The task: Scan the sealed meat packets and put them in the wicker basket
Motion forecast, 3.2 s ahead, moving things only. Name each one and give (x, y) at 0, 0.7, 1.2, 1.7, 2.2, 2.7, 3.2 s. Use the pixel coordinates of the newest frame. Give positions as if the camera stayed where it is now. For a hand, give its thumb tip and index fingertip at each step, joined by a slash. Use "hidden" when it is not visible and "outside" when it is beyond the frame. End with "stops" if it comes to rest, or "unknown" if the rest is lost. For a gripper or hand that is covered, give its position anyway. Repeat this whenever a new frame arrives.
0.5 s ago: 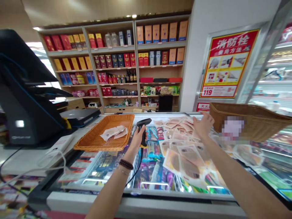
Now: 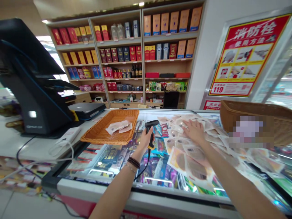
black handheld barcode scanner: (151, 128) (153, 129) (157, 130) (157, 130) (137, 118) (98, 122) (116, 116)
sealed meat packet: (181, 125) (172, 125) (173, 121) (174, 121) (158, 112) (123, 121) (125, 125)
left hand: (156, 125)/(151, 131) (157, 128)/(153, 134) (162, 130)/(157, 136) (162, 131)/(156, 136) (142, 116)/(139, 123) (104, 118)/(102, 127) (122, 113)/(120, 122)
right hand: (181, 126)/(182, 123) (175, 123)/(178, 123) (177, 121)/(180, 121) (177, 120)/(180, 120) (162, 112)/(166, 112) (132, 118)/(133, 115) (161, 115)/(162, 113)

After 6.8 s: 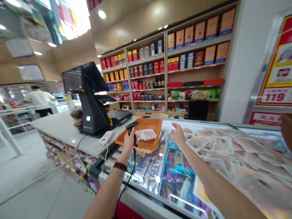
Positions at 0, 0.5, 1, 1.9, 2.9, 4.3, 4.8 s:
black handheld barcode scanner: hidden (168, 130) (180, 141) (185, 144) (184, 144) hidden (175, 133)
sealed meat packet: hidden (197, 142) (197, 142) (206, 137) (206, 137) (149, 133) (149, 133)
right hand: (171, 130)/(171, 124) (202, 140)/(208, 136) (197, 148)/(203, 138) (212, 138)/(216, 140) (213, 137)/(217, 140) (182, 130)/(183, 126) (204, 145)/(208, 138)

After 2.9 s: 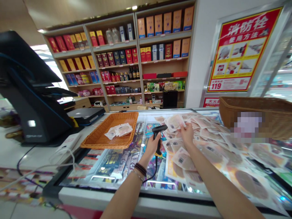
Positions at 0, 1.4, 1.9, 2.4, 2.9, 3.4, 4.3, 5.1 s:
black handheld barcode scanner: (157, 133) hidden (150, 124) (155, 128) (158, 128) (163, 131) (167, 131) (119, 120)
sealed meat packet: (175, 123) (123, 129) (123, 129) (123, 129) (123, 129) (123, 129) (123, 129) hidden
sealed meat packet: hidden hidden (173, 128) (173, 125) (175, 123) (176, 122) (177, 122) (154, 114)
right hand: (180, 122)/(183, 124) (156, 120)/(157, 116) (174, 130)/(177, 124) (172, 130)/(175, 124) (177, 123)/(179, 119) (178, 122)/(180, 118) (179, 122)/(181, 119) (154, 114)/(156, 111)

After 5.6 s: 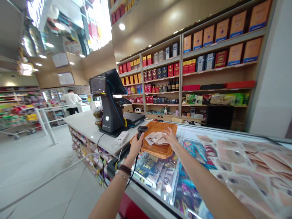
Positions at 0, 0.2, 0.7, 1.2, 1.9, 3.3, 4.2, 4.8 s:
black handheld barcode scanner: (141, 131) (144, 131) (176, 131) (200, 145) (211, 151) (197, 135) (152, 125) (196, 134)
sealed meat packet: hidden hidden hidden (229, 153) (228, 158) (223, 141) (167, 133) (167, 133)
left hand: (145, 131)/(142, 137) (148, 132)/(145, 138) (180, 133)/(175, 139) (207, 147)/(200, 154) (216, 156)/(209, 161) (199, 138)/(194, 145) (155, 125)/(153, 132) (202, 134)/(196, 142)
right hand: (161, 134)/(163, 126) (165, 135)/(166, 129) (219, 138)/(219, 134) (231, 159)/(238, 154) (230, 156)/(230, 152) (230, 144)/(232, 143) (184, 134)/(182, 131) (262, 149)/(273, 143)

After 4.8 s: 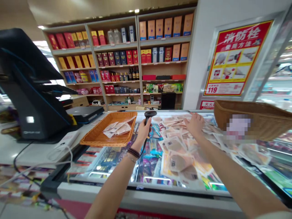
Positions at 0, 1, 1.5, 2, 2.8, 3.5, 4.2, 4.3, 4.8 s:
black handheld barcode scanner: (149, 117) (152, 127) (153, 127) (155, 127) (156, 127) (117, 115) (107, 117) (114, 116) (149, 121)
sealed meat packet: hidden (166, 129) (168, 126) (169, 123) (169, 125) (141, 114) (123, 128) stops
left hand: (152, 116)/(149, 124) (156, 127)/(153, 134) (156, 127)/(154, 134) (158, 128)/(155, 135) (158, 129)/(155, 135) (120, 114)/(120, 123) (110, 116)/(110, 124) (118, 115)/(117, 123) (153, 120)/(150, 128)
right hand: (185, 119)/(189, 114) (167, 130)/(171, 123) (167, 126)/(174, 120) (164, 124)/(173, 119) (165, 125)/(172, 120) (143, 113)/(145, 113) (139, 115)/(141, 114) (145, 115)/(148, 114) (166, 128)/(171, 128)

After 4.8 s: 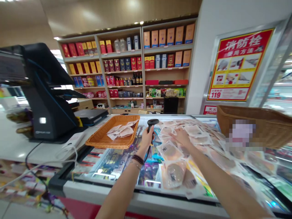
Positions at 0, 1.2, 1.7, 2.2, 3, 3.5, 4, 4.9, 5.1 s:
black handheld barcode scanner: (151, 124) (152, 129) (152, 128) (152, 128) (116, 118) (105, 124) (138, 123) (153, 133) (153, 133)
sealed meat packet: (168, 131) (164, 129) (165, 127) (155, 123) (140, 117) (125, 130) stops
left hand: (155, 124)/(152, 131) (155, 129)/(153, 136) (154, 129)/(152, 137) (153, 129)/(152, 137) (119, 117)/(119, 125) (108, 123)/(108, 131) (142, 122)/(140, 129) (156, 132)/(153, 140) (157, 133)/(153, 140)
right hand: (168, 133)/(173, 133) (166, 130)/(168, 130) (166, 127)/(171, 129) unknown

